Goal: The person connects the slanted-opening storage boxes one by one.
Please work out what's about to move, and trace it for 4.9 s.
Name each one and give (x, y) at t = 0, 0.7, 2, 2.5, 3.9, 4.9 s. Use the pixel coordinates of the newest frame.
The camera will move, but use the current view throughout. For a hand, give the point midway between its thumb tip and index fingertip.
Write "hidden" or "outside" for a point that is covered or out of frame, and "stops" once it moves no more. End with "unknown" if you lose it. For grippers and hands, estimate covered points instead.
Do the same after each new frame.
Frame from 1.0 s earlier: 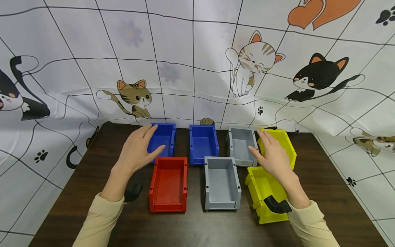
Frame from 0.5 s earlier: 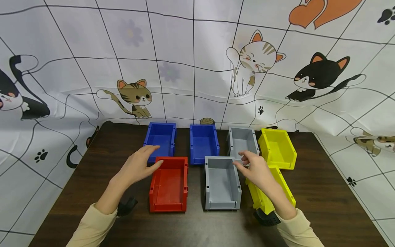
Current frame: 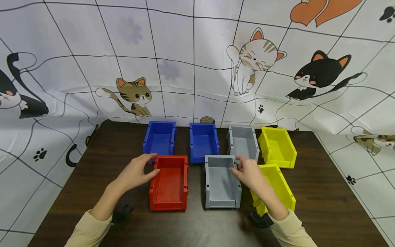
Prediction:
gray storage box: (222, 181) (222, 181) (211, 177) (207, 174) (206, 176) (205, 176)
right hand: (231, 163) (230, 165) (221, 158) (218, 155) (217, 157) (187, 164)

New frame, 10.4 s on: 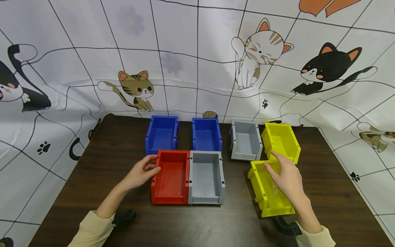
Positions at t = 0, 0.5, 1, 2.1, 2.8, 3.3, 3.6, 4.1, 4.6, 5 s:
yellow storage box: (273, 187) (273, 187) (273, 188) (267, 182) (257, 174) (248, 172) (246, 172) stops
right hand: (265, 158) (284, 169) (282, 175) (280, 173) (269, 162) (260, 160) (257, 160) (255, 159) (254, 155) (226, 162)

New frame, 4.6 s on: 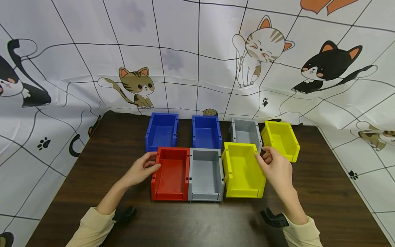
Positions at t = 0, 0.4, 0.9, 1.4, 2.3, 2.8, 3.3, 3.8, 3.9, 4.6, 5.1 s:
right hand: (254, 153) (226, 159) (224, 161) (221, 163) (220, 166) unknown

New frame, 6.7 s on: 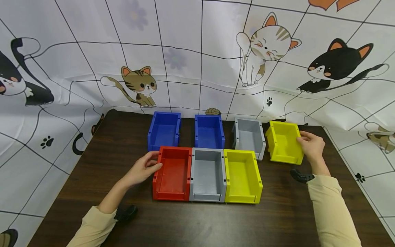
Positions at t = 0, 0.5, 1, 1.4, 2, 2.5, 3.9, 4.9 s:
yellow storage box: (285, 142) (291, 146) (296, 150) (296, 156) (287, 168) (284, 171) (280, 172) (279, 174)
right hand: (296, 135) (302, 138) (309, 141) (308, 146) (298, 155) (295, 158) (276, 157) (257, 163)

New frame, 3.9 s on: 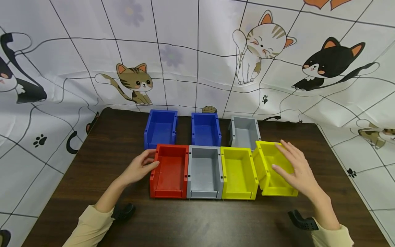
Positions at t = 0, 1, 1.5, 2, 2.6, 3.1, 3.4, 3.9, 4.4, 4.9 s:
red storage box: (170, 172) (170, 171) (169, 171) (169, 172) (170, 172) (170, 171) (164, 172) (152, 172) (139, 173) (134, 173)
gray storage box: (205, 172) (205, 172) (205, 172) (205, 172) (205, 172) (205, 172) (199, 173) (187, 173) (175, 173) (170, 173)
yellow storage box: (239, 173) (239, 173) (239, 173) (239, 173) (239, 173) (239, 173) (233, 173) (222, 173) (210, 173) (205, 173)
yellow storage box: (276, 169) (275, 171) (274, 171) (273, 173) (272, 174) (272, 174) (267, 174) (256, 174) (244, 173) (240, 173)
left hand: (157, 156) (157, 156) (158, 157) (158, 156) (158, 157) (157, 156) (152, 157) (139, 157) (127, 157) (122, 157)
right hand: (271, 154) (253, 160) (253, 161) unknown

